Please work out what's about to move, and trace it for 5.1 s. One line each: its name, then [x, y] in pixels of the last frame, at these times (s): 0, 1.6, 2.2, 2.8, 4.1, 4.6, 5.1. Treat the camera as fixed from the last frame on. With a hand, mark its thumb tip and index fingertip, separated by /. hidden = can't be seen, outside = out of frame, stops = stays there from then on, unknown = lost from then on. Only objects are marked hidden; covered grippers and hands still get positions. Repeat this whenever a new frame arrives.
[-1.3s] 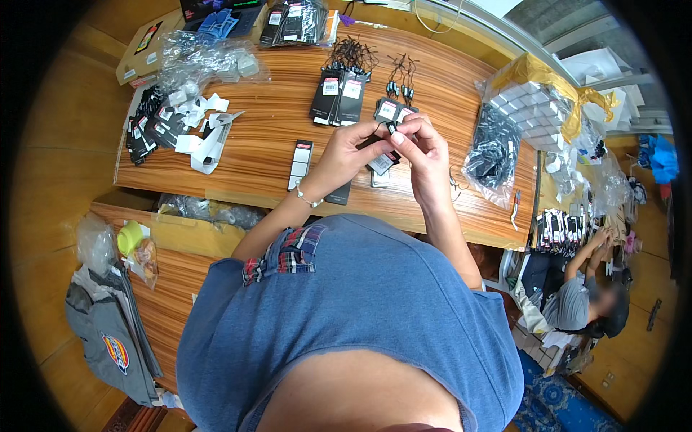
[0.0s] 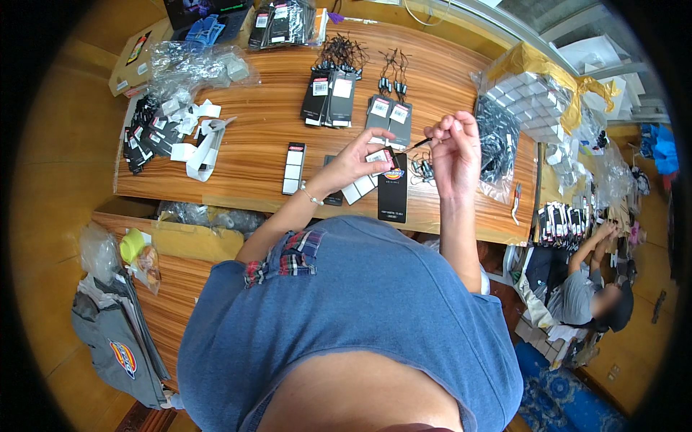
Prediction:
black hang tag bundle with cord: [387, 173] [415, 177] [412, 154] [386, 117] [381, 120] stops
left hand: [391, 165]/[394, 138] [421, 199]/[429, 158] [414, 150]/[419, 129] [375, 104]/[380, 93] [396, 165]/[393, 142] [333, 180]/[328, 160] [333, 178]/[338, 152]
right hand: [458, 125]/[460, 114] [499, 112]/[502, 105] [480, 78]/[481, 73] [413, 50]/[409, 48] [384, 53]/[380, 52] [396, 82]/[390, 80] [380, 172]/[381, 159]

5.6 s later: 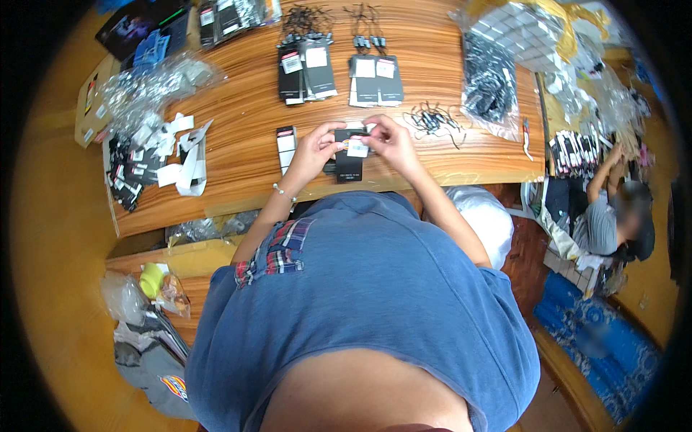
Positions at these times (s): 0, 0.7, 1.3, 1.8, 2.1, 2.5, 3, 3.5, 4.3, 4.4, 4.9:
black logo hang tag: [349, 158] [370, 151] [404, 155] [406, 165] [416, 160] [423, 156] [403, 163] [368, 113] [372, 115] stops
small barcode tag: [358, 146] [369, 137] [405, 144] [407, 152] [419, 149] [427, 143] [409, 152] [371, 103] hidden hidden hidden
black cord with plastic seal: hidden [450, 124] [471, 110] [469, 117] [470, 111] [429, 110] [419, 115] [396, 105] [382, 103] stops
left hand: [343, 147]/[344, 130] [361, 140]/[363, 126] [393, 140]/[396, 130] [399, 149]/[404, 142] [411, 145]/[415, 137] [418, 141]/[422, 131] [401, 148]/[406, 139] [363, 106]/[360, 91] [370, 108]/[367, 96] [371, 109]/[368, 96] [373, 114]/[373, 102]
right hand: [363, 140]/[365, 127] [455, 126]/[458, 126] [476, 110]/[480, 109] [470, 116]/[473, 115] [480, 108]/[482, 103] [435, 110]/[435, 102] [432, 94]/[434, 91] [407, 98]/[407, 92] [384, 102]/[386, 101] stops

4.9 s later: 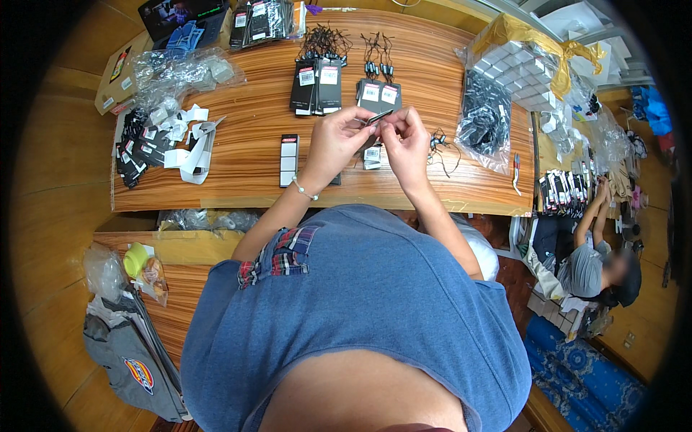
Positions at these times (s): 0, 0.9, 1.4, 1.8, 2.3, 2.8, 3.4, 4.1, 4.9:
black logo hang tag: [373, 126] [354, 105] [357, 133] [359, 157] [369, 155] [351, 151] [358, 141] [344, 159] hidden
black cord with plastic seal: [381, 122] [385, 126] [382, 135] [385, 123] [393, 132] [355, 126] [365, 125] stops
narrow tag with white labels: [289, 160] [289, 160] [289, 160] [289, 160] [288, 161] [332, 144] [347, 128] [347, 127] [352, 122]
left hand: [371, 129]/[373, 118] [366, 133]/[380, 129] [370, 146]/[379, 143] [341, 139]/[343, 121] [292, 154]/[293, 130] [338, 131]/[334, 118] [351, 133]/[351, 117] stops
right hand: [385, 122]/[388, 123] [389, 125]/[384, 120] [389, 114]/[387, 116] [407, 100]/[404, 95] [403, 112]/[401, 102] [358, 127]/[362, 115] [368, 127]/[375, 113] [366, 124]/[374, 107] [363, 122]/[369, 105]

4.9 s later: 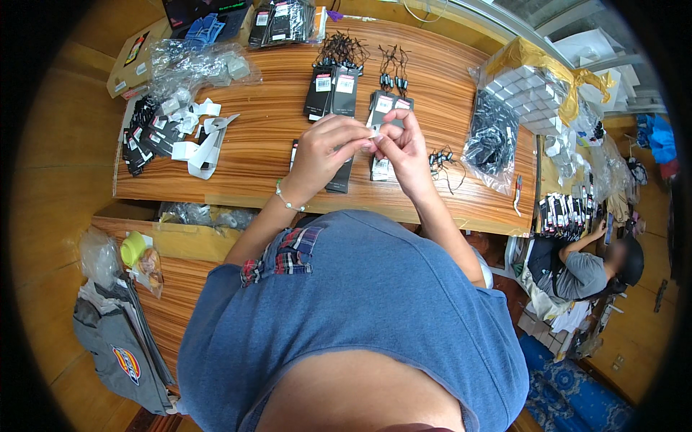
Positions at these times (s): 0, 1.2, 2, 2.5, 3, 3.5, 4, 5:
black logo hang tag: hidden [380, 149] [396, 152] [376, 139] [379, 148] [388, 149] [383, 147] [372, 146]
black cord with plastic seal: [376, 137] [382, 140] [401, 121] [376, 124] [383, 127] [386, 124] [386, 124] [384, 130]
narrow tag with white labels: [370, 134] [357, 129] [358, 136] hidden hidden hidden hidden hidden
left hand: [365, 143]/[369, 134] [360, 147]/[367, 145] [374, 138]/[371, 134] [364, 116]/[364, 115] [372, 124]/[377, 114] [375, 123]/[379, 111] [372, 122]/[377, 110] [374, 128]/[380, 120]
right hand: [378, 135]/[386, 119] [393, 127]/[389, 130] [436, 105]/[430, 102] [395, 124]/[400, 113] [395, 126]/[403, 116] [401, 124]/[413, 116] [402, 123]/[413, 117] [396, 130]/[407, 125]

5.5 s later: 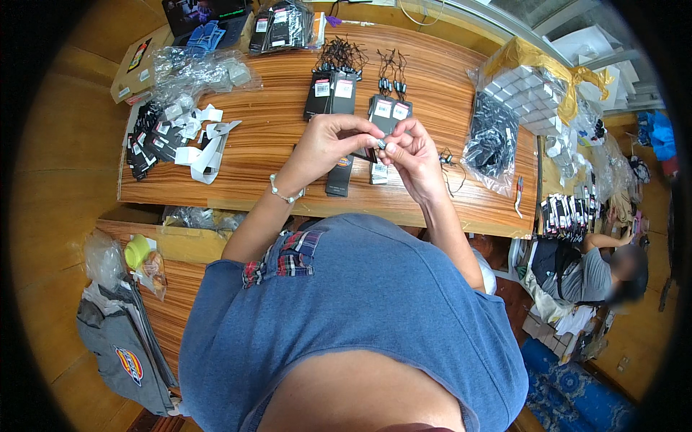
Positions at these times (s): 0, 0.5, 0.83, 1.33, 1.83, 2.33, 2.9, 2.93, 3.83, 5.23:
black logo hang tag: [365, 154] [367, 162] [370, 181] [396, 146] [398, 141] [396, 134] [408, 132] [407, 131] [398, 124] [400, 124]
black cord with plastic seal: [382, 144] [376, 151] [387, 146] [432, 122] [440, 125] [434, 92] [444, 86] [442, 85] [408, 82] [407, 91]
left hand: [373, 139]/[378, 134] [378, 146]/[381, 143] [391, 152]/[395, 123] [407, 157]/[409, 126] [408, 147]/[414, 130] [396, 115]/[401, 106] [424, 127]/[411, 109] [423, 127]/[411, 109] [399, 119]/[391, 99] [311, 187]/[309, 173]
right hand: [387, 142]/[396, 133] [389, 148]/[396, 138] [397, 145]/[392, 141] [433, 125]/[427, 122] [465, 115]/[458, 108] [465, 64]/[457, 61] [460, 48]/[452, 46] [460, 48]/[453, 46] [414, 47]/[409, 48] [420, 85]/[412, 74]

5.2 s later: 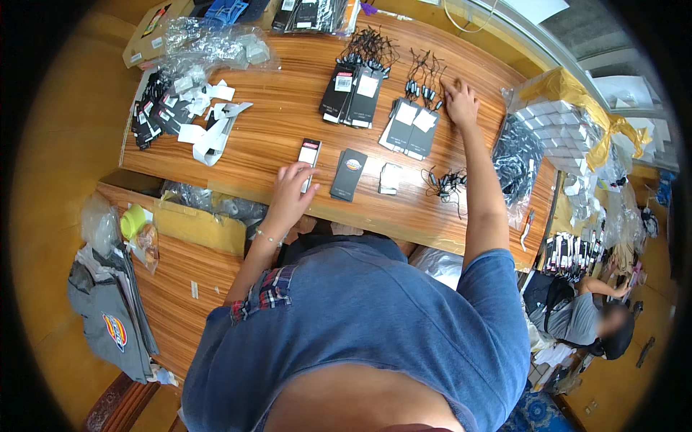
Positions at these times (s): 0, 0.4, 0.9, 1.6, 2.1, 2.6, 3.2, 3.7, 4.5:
black logo hang tag: [348, 174] [348, 174] [348, 174] [348, 174] [349, 173] [360, 189] [382, 193] [434, 192] [414, 190]
small barcode tag: [389, 179] [389, 179] [389, 179] [389, 179] [392, 176] [369, 182] [387, 182] [444, 195] [427, 186]
black cord with plastic seal: hidden hidden hidden hidden hidden hidden [448, 187] [457, 180] [466, 172]
left hand: [316, 186]/[316, 172] [306, 198]/[305, 186] [305, 199]/[303, 187] [333, 180]/[332, 161] [346, 174]/[355, 147] [361, 178]/[369, 160] [379, 180]/[387, 170] [439, 188]/[445, 186] [423, 177]/[428, 174]
right hand: [450, 93]/[443, 80] [452, 92]/[442, 78] [452, 88]/[442, 71] [454, 80]/[456, 67] [394, 179]/[402, 163] [373, 178]/[383, 168] [449, 193]/[453, 190] [456, 181]/[455, 174] [489, 175]/[490, 168]

